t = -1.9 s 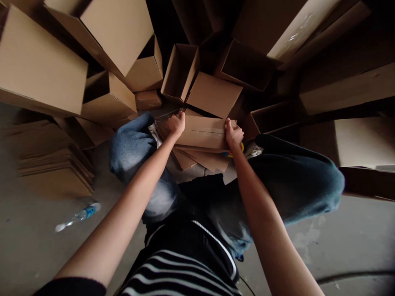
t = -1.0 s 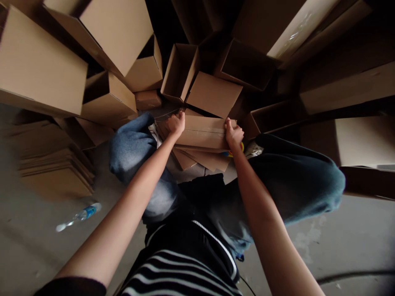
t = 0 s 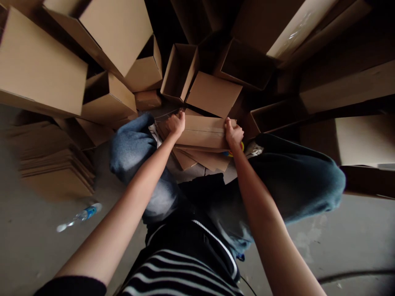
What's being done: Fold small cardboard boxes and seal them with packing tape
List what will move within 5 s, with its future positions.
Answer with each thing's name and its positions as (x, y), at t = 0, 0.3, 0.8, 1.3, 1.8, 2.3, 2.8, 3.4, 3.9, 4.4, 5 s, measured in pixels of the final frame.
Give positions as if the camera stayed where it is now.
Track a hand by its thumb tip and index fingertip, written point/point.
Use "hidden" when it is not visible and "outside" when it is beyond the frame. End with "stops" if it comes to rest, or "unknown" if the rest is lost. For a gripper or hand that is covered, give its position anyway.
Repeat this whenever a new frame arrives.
left hand: (180, 111)/(179, 120) (182, 111)/(180, 114) (187, 111)/(185, 114) (191, 113)/(186, 115) (191, 113)/(188, 117) (191, 113)/(187, 116) (192, 113)/(187, 116) (192, 113)/(188, 115) (194, 114)/(191, 116) (198, 114)/(193, 115) (201, 115)/(196, 116)

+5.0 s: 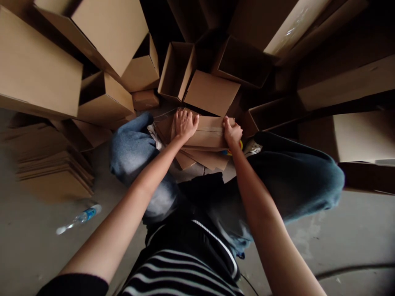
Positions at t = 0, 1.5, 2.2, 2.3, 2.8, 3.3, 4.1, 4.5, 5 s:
left hand: (199, 115)/(194, 115) (203, 116)/(199, 116) (205, 116)/(199, 117) stops

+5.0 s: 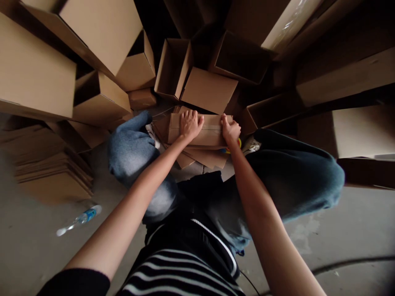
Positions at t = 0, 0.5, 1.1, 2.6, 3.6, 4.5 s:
left hand: (204, 115)/(199, 116) (204, 115)/(199, 116) (204, 115)/(198, 116) (210, 117)/(205, 115) (213, 119)/(207, 115) (214, 122)/(214, 113)

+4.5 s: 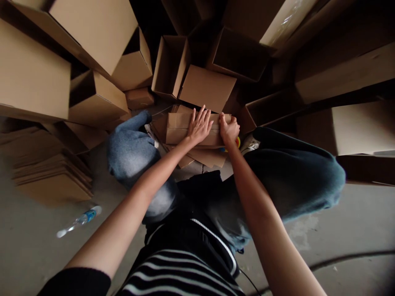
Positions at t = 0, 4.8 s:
right hand: (222, 114)/(229, 117) (216, 121)/(223, 118)

